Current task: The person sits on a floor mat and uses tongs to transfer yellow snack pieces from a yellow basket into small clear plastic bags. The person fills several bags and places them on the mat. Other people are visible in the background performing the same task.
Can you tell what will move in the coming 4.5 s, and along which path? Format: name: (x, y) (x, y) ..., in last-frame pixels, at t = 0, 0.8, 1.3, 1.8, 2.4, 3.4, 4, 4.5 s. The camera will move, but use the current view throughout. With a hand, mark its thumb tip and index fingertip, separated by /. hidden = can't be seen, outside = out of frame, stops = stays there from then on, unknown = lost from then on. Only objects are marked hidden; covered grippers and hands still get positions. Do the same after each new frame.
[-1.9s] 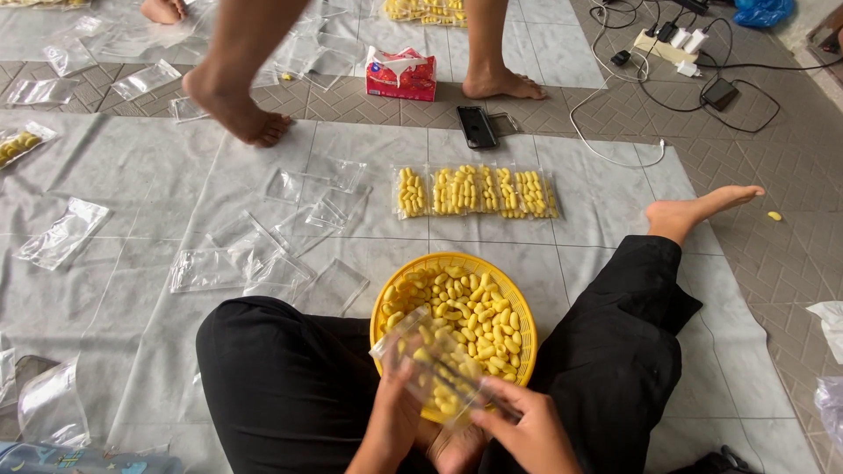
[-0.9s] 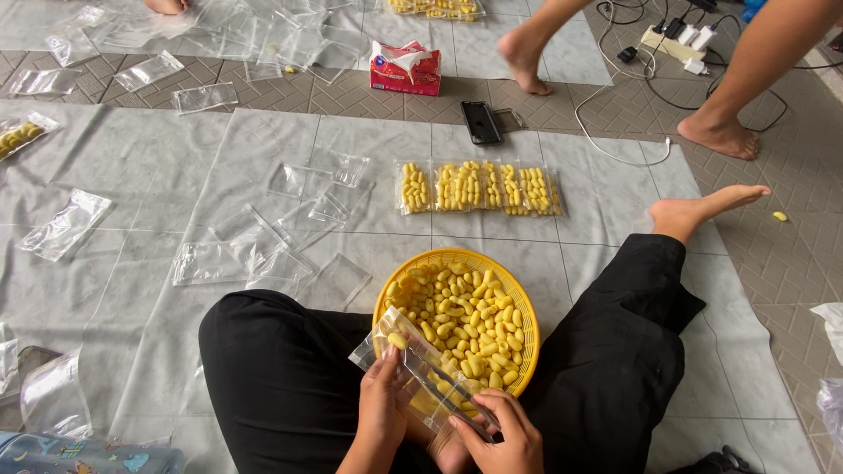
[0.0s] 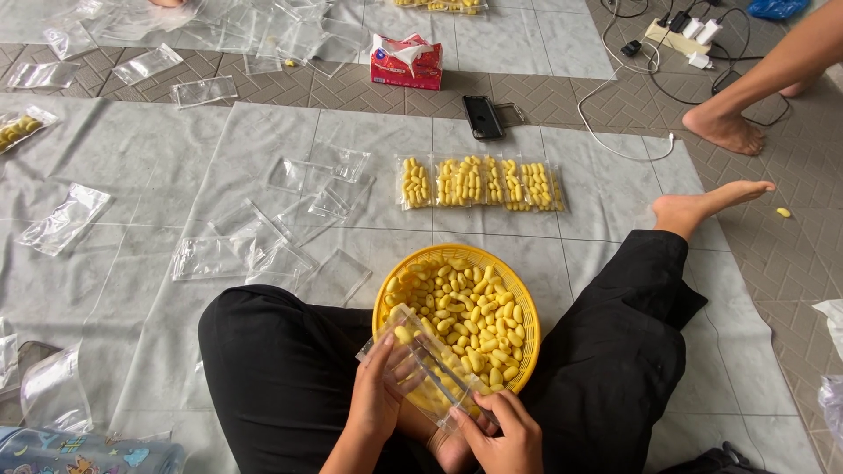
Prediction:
metal tongs: (450, 382) (452, 383) (495, 363) (486, 334) (479, 391) (502, 405) (499, 391) (494, 379)
small clear plastic bag: (421, 366) (428, 375) (377, 344) (375, 343) (374, 341) (377, 338) (385, 339) (391, 342)
yellow snack piece: (403, 334) (403, 332) (348, 304) (347, 303) (351, 308) (341, 303) (352, 306) (362, 308)
left hand: (399, 339)/(403, 322) (407, 341)/(411, 334) (348, 313)/(354, 311) (347, 312)/(348, 309) (353, 314)/(353, 314) (344, 311)/(342, 311) (352, 311)/(356, 314) (362, 313)/(368, 320)
right hand: (452, 409)/(473, 407) (451, 409)/(487, 415) (488, 383)/(498, 354) (484, 358)/(496, 339) (484, 417)/(486, 397) (507, 428)/(507, 394) (502, 420)/(508, 390) (493, 400)/(504, 378)

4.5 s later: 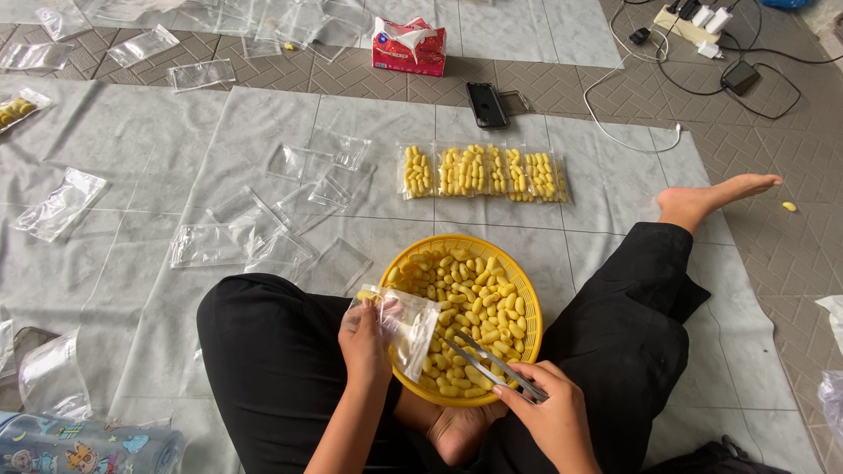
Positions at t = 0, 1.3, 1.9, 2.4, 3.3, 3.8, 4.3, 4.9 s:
metal tongs: (498, 367) (507, 340) (474, 378) (478, 384) (451, 383) (458, 381) (461, 384) (467, 384)
small clear plastic bag: (395, 329) (389, 333) (382, 331) (405, 325) (429, 365) stops
yellow snack piece: (366, 295) (355, 304) (348, 309) (366, 317) (401, 331) (402, 328) (404, 328) hidden
left hand: (366, 300)/(372, 307) (405, 321)/(393, 338) (396, 319)/(391, 335) (433, 343)/(422, 342) (395, 331)/(410, 319) (401, 334)/(411, 324) (400, 332)/(408, 322) (405, 334)/(415, 325)
right hand: (497, 388)/(508, 366) (506, 372)/(508, 352) (490, 409)/(483, 416) (478, 407)/(469, 383) (463, 415)/(478, 390) (465, 407)/(480, 384) (473, 405)/(478, 385) (483, 410)/(483, 389)

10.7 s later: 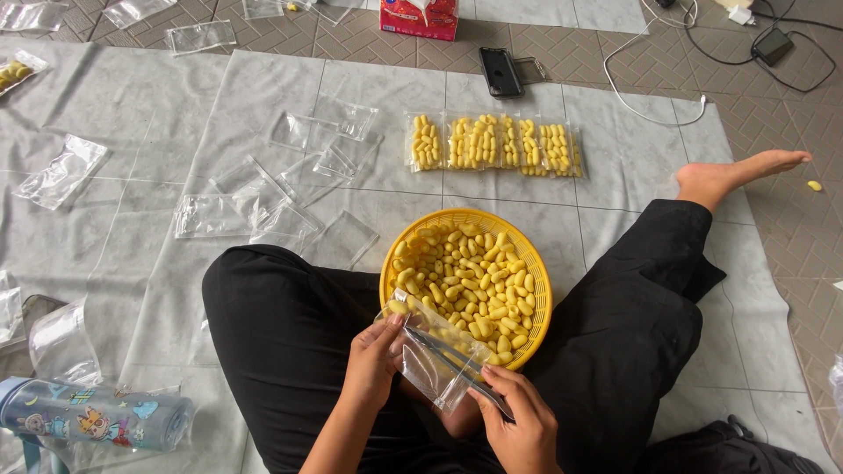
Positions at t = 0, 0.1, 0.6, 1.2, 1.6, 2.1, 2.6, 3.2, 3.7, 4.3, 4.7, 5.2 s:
metal tongs: (461, 373) (464, 368) (455, 365) (514, 324) (517, 325) (511, 357) (478, 370) (485, 368) (487, 367) (487, 370) (480, 366) (472, 372)
small clear plastic bag: (431, 352) (429, 344) (424, 341) (372, 312) (365, 311) (356, 310) (365, 313) (371, 315) (371, 315) (372, 318) (375, 317) (384, 312)
yellow snack piece: (396, 307) (390, 302) (385, 303) (331, 275) (326, 276) (325, 278) (330, 278) (332, 278) (332, 278) (333, 277) (337, 277) (340, 280)
yellow snack piece: hidden hidden hidden hidden hidden hidden (399, 333) (407, 347) (409, 347) (409, 352) (412, 342) (415, 332)
left hand: (402, 317)/(417, 318) (397, 314)/(412, 313) (391, 314)/(399, 312) (335, 282)/(343, 280) (332, 284)/(338, 281) (329, 280)/(343, 288) (332, 283)/(342, 288) (334, 284)/(341, 293) (335, 284)/(342, 294) (336, 284)/(344, 291) (340, 284)/(351, 296) (343, 287)/(354, 304)
right hand: (470, 389)/(482, 375) (474, 391)/(489, 373) (462, 385)/(474, 369) (526, 342)/(533, 319) (523, 341)/(529, 319) (518, 381)/(531, 352) (497, 399)/(506, 366) (510, 390)/(510, 368) (511, 387)/(507, 368) (511, 388)/(507, 368) (501, 390)/(504, 368) (497, 396)/(488, 385)

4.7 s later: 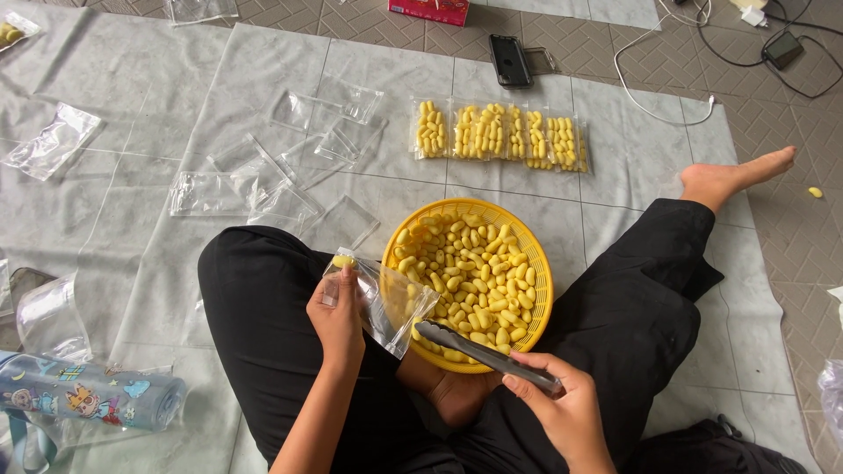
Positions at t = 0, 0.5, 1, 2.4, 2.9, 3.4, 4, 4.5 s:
metal tongs: (485, 355) (475, 361) (492, 347) (505, 360) (510, 365) (503, 368) (489, 366) (486, 368)
small clear plastic bag: (381, 303) (390, 297) (400, 296) (402, 303) (405, 306) (405, 308) (393, 308) (397, 308)
yellow snack piece: (344, 261) (347, 263) (364, 276) (361, 273) (365, 276) (368, 276) (357, 273) (360, 270)
yellow snack piece: (418, 329) (420, 320) (403, 286) (386, 283) stops
left hand: (347, 268)/(357, 280) (350, 271)/(360, 289) (369, 279)/(380, 293) (363, 279)/(376, 286) (369, 281)/(381, 286) (371, 279)/(381, 286) (359, 279)/(368, 290) (365, 277)/(374, 287)
right hand: (506, 380)/(508, 358) (500, 385)/(491, 375) (502, 384)/(518, 355) (518, 391)/(525, 365) (520, 392)/(530, 368) (521, 394)/(531, 373) (514, 392)/(505, 372) (510, 391)/(501, 373)

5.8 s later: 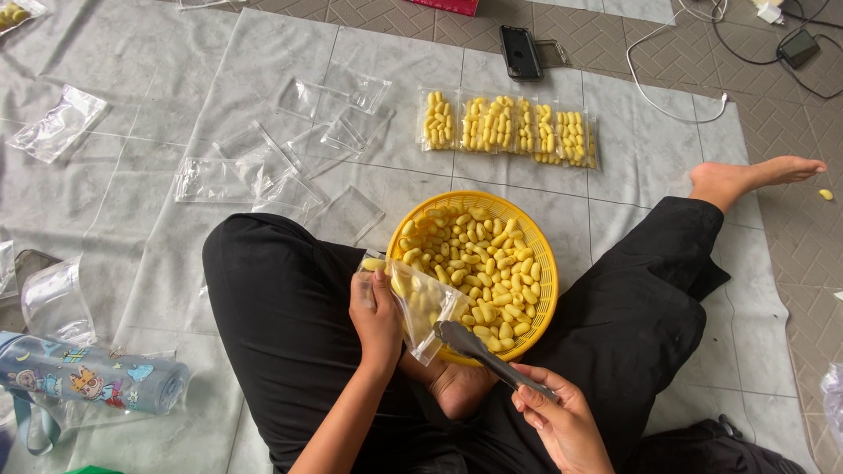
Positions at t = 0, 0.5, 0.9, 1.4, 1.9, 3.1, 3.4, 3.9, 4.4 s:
metal tongs: (494, 361) (547, 319) (553, 317) (499, 297) (504, 297) (507, 292) (513, 284) (515, 288) (501, 283)
small clear plastic bag: (414, 304) (427, 308) (456, 340) (452, 350) (457, 359) (465, 369) (467, 371) (471, 376) (460, 370)
yellow snack piece: (374, 265) (388, 267) (435, 292) (446, 302) (454, 310) hidden hidden hidden hidden
yellow snack piece: (398, 283) (411, 287) (448, 323) (458, 325) (460, 332) (478, 343) (480, 347) (480, 343) (467, 333)
left hand: (376, 271)/(385, 286) (392, 276)/(401, 280) (435, 308)/(450, 313) (458, 343)/(453, 334) (465, 348)/(459, 338) (489, 357)/(481, 347) (489, 365)/(479, 349) (491, 358)/(487, 347) (485, 356)/(475, 365)
right hand: (522, 388)/(510, 367) (569, 344)/(531, 333) (505, 340)/(521, 342) (464, 342)/(481, 328) (468, 339)/(484, 330) (475, 321)/(483, 312) (483, 319)/(488, 311) (477, 320)/(488, 310) (473, 327)/(485, 313)

